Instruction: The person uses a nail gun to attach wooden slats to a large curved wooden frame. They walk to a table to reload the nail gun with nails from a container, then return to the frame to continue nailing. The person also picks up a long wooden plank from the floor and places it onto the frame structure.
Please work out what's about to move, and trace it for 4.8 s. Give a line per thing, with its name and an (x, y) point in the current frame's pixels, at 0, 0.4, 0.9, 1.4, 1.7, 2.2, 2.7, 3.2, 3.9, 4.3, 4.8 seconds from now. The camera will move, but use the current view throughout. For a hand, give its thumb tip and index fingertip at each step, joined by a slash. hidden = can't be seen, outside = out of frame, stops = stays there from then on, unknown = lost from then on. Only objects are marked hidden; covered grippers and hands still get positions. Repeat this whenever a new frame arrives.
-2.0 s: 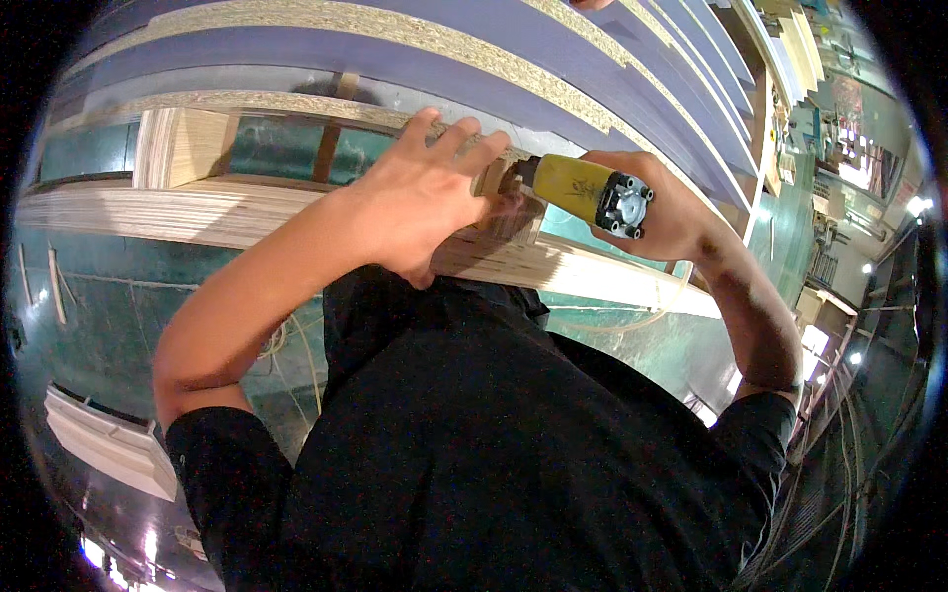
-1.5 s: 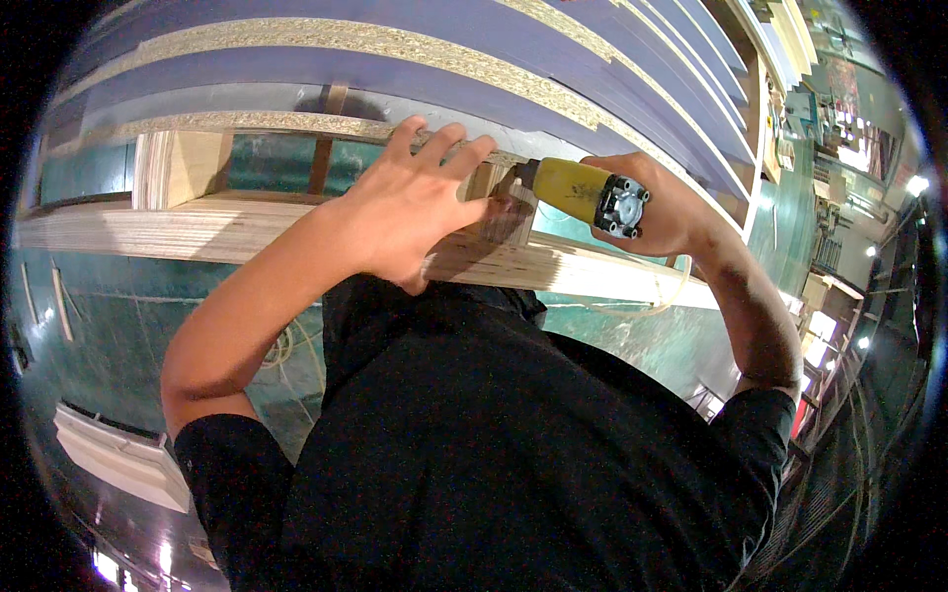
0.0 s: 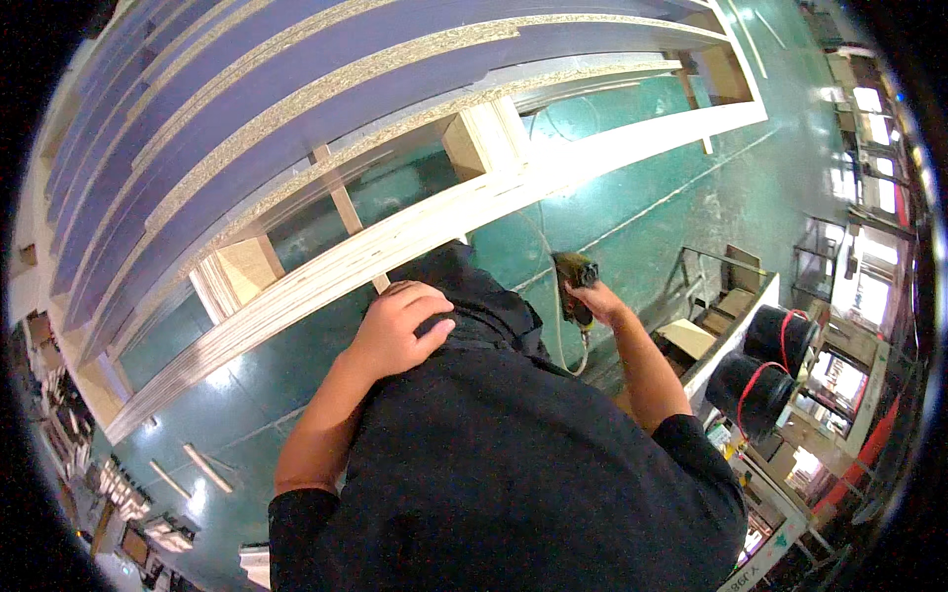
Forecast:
yellow and black pneumatic nail gun: (575, 284) (596, 341) (615, 310) (645, 387) (654, 393) (649, 392) (676, 389) (684, 427) (582, 500) (567, 497) (592, 502)
strip of metal nails: hidden hidden hidden hidden (634, 460) (634, 460) (634, 460) (634, 460) (634, 460) (655, 448) (657, 467)
left hand: (450, 325)/(447, 310) (491, 294)/(488, 286) (507, 287)/(504, 277) (466, 284)/(464, 284) (484, 274)/(479, 274) (604, 354)/(602, 347) (659, 385)/(666, 380) (675, 387)/(666, 386) (643, 434)/(642, 440) (650, 428)/(652, 432) (652, 451)/(647, 451)
right hand: (564, 287)/(564, 287) (585, 346)/(587, 349) (607, 311)/(607, 312) (633, 381)/(637, 379) (644, 386)/(643, 389) (641, 392)/(649, 393) (683, 391)/(678, 392) (695, 436)/(690, 429) (574, 514)/(577, 501) (560, 511)/(562, 501) (584, 513)/(593, 502)

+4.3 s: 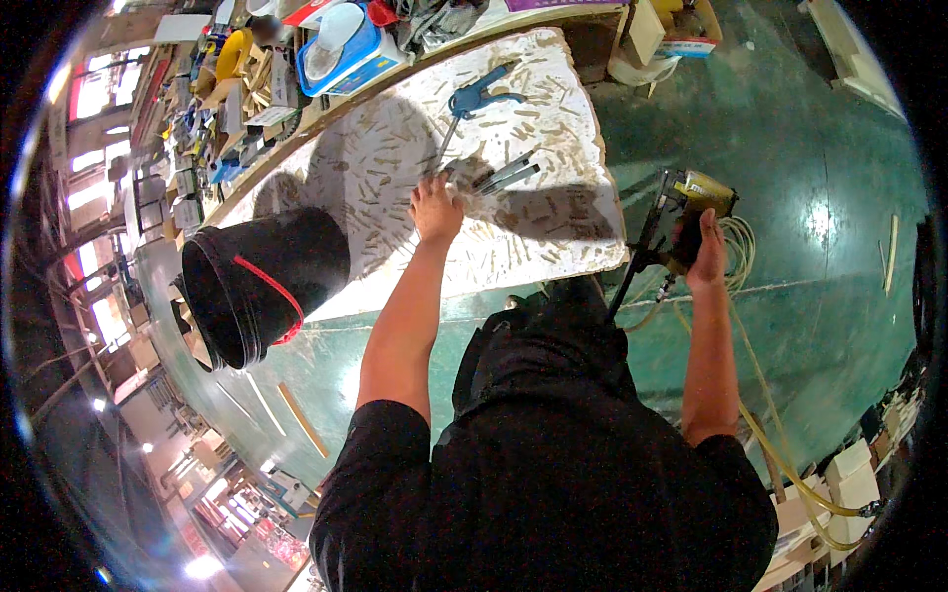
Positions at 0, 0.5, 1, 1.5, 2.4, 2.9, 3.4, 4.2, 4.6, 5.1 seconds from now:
yellow and black pneumatic nail gun: (684, 219) (651, 184) (587, 163) (571, 173) (524, 201) (424, 346) (512, 422) (535, 558) outside (576, 590)
strip of metal nails: (452, 181) (487, 255) (530, 189) (543, 201) hidden hidden hidden hidden hidden hidden
left hand: (454, 196)/(447, 180) (483, 243)/(491, 233) (538, 201)/(524, 181) (542, 209)/(532, 177) (531, 405)/(516, 327) (417, 486)/(400, 460) (540, 525)/(539, 524) (617, 562)/(595, 572) (606, 564)/(588, 576) (606, 566)/(591, 574)
right hand: (714, 207)/(695, 211) (677, 157)/(647, 174) (619, 129)/(581, 157) (601, 145)/(565, 164) (570, 149)/(530, 186) (448, 367)/(413, 328) (519, 431)/(510, 420) (536, 561)/(538, 554) outside outside/(576, 588)

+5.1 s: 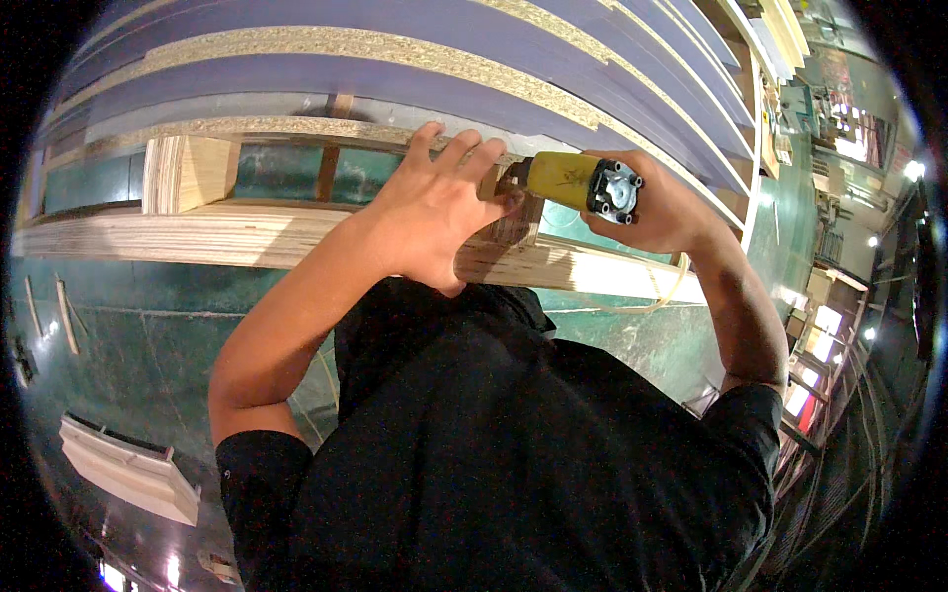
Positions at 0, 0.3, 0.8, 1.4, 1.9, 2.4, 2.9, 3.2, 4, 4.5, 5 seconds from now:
yellow and black pneumatic nail gun: (578, 184) (581, 183) (606, 206) (571, 320) (201, 126) (192, 117) (197, 120) (206, 120) (285, 344) (352, 323) hidden
left hand: (455, 271)/(504, 201) (456, 271)/(501, 202) (447, 280)/(515, 199) (246, 264)/(271, 147) (154, 268)/(167, 169) (162, 254)/(171, 192) (162, 252)/(177, 175) (163, 251)/(173, 174) (159, 255)/(175, 174) (133, 347)/(126, 321) (62, 323)/(59, 317)
right hand: (594, 225)/(574, 179) (596, 227)/(579, 183) (620, 243)/(611, 204) (582, 358)/(554, 292) (196, 193)/(216, 126) (188, 169)/(200, 123) (194, 163)/(206, 124) (204, 162)/(216, 116) (302, 381)/(280, 319) (339, 338)/(350, 330) (228, 269)/(237, 267)

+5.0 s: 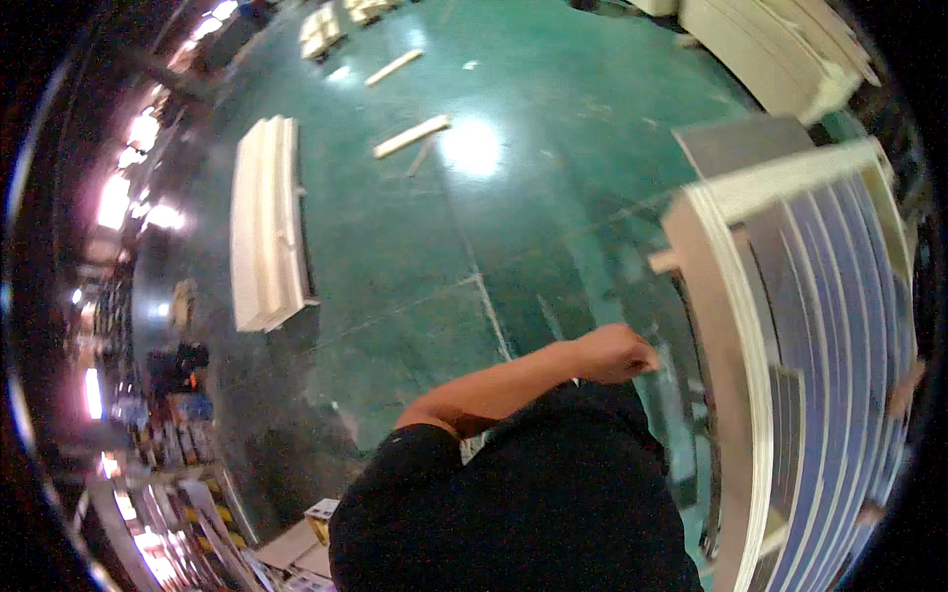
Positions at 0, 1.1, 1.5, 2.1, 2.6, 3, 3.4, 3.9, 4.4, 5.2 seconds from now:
yellow and black pneumatic nail gun: hidden (575, 336) (471, 252) (561, 263) (538, 260) (532, 247) (523, 247) (597, 186) (758, 181) (770, 184)
left hand: (641, 369)/(651, 369) (629, 138)/(640, 145) (733, 145)/(753, 158) (767, 223)/(791, 244) (770, 225)/(791, 253) (763, 222)/(793, 251) (758, 209)/(789, 245) (738, 154)/(774, 211) (740, 165)/(771, 211) (743, 165)/(776, 213)
right hand: (656, 465)/(658, 470) (575, 328)/(572, 333) (472, 240)/(468, 243) (565, 254)/(565, 270) (545, 251)/(542, 256) (540, 241)/(536, 243) (526, 245)/(525, 247) (585, 154)/(598, 192) (733, 154)/(750, 181) (750, 162)/(765, 186)

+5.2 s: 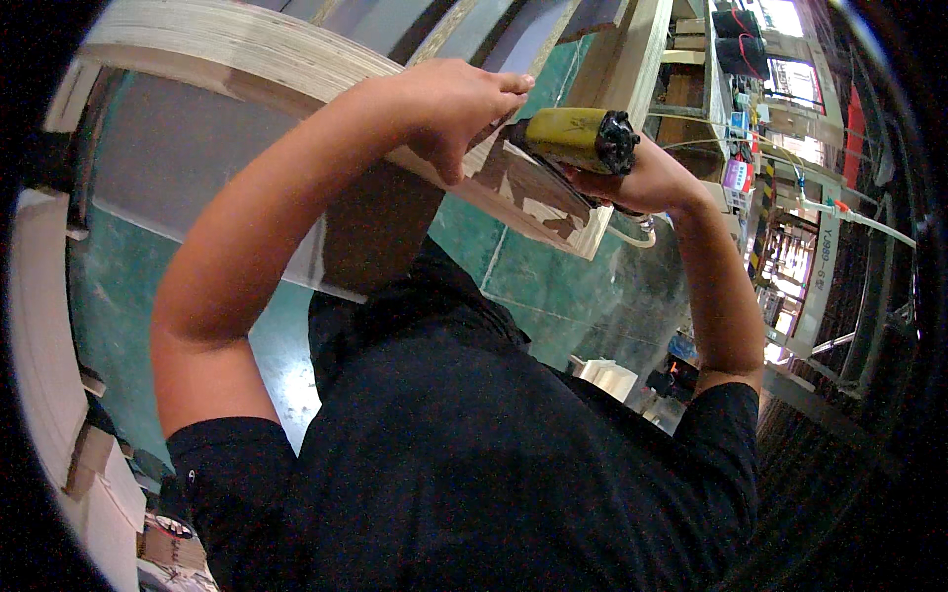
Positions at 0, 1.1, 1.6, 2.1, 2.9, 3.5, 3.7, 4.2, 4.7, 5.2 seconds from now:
yellow and black pneumatic nail gun: (575, 141) (547, 190) (518, 174) (519, 177) (525, 181) (553, 191) (573, 201) (506, 103) stops
left hand: (449, 166)/(520, 97) (419, 44)/(433, 14) (411, 35)/(424, 6) (423, 36)/(435, 10) (423, 56)/(431, 9) (365, 138)/(452, 30) (369, 141)/(462, 39) (377, 140)/(464, 35) stops
right hand: (573, 184)/(553, 141) (556, 232)/(546, 200) (537, 220)/(529, 196) (540, 223)/(532, 198) (543, 230)/(532, 202) (562, 236)/(550, 197) (577, 245)/(567, 210) (512, 158)/(500, 113) (506, 146)/(499, 100) (509, 145)/(501, 103)

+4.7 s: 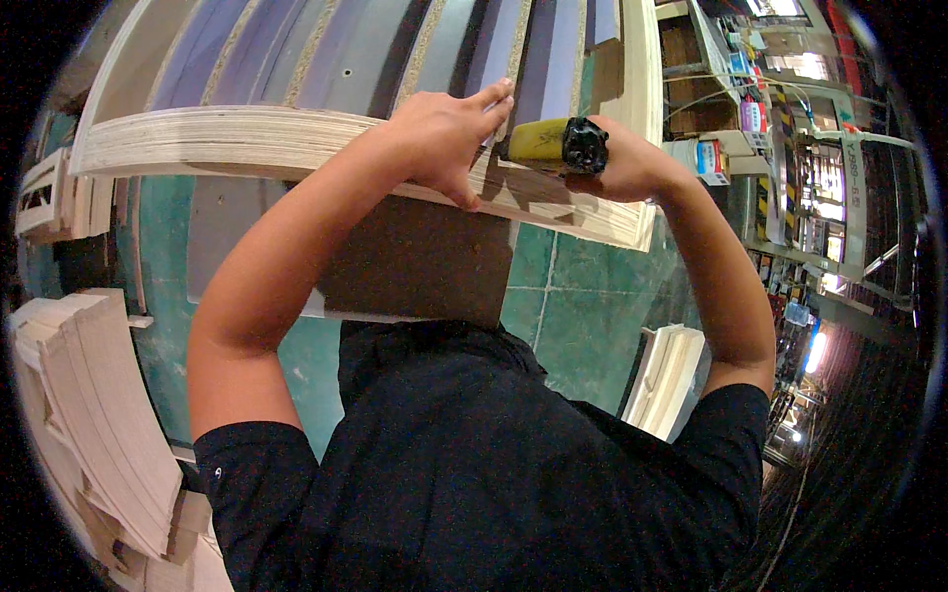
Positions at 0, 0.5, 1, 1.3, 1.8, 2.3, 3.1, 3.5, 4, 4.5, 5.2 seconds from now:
yellow and black pneumatic nail gun: (555, 145) (557, 147) (565, 188) (537, 175) (528, 174) (520, 162) (576, 181) (489, 118) (482, 108) (483, 113) (503, 164)
left hand: (466, 201)/(504, 97) (463, 202)/(500, 96) (460, 74)/(454, 13) (392, 76)/(400, 26) (363, 73)/(372, 16) (379, 75)/(395, 15) (375, 185)/(427, 80) (380, 184)/(430, 79) (383, 179)/(432, 79) (379, 182)/(430, 79) (320, 62)/(326, 19)
right hand: (568, 190)/(551, 151) (569, 188)/(553, 153) (581, 227)/(567, 203) (554, 213)/(542, 191) (556, 215)/(543, 209) (548, 209)/(538, 191) (585, 231)/(577, 180) (510, 166)/(493, 136) (499, 157)/(481, 120) (498, 164)/(483, 134) (500, 211)/(500, 192)

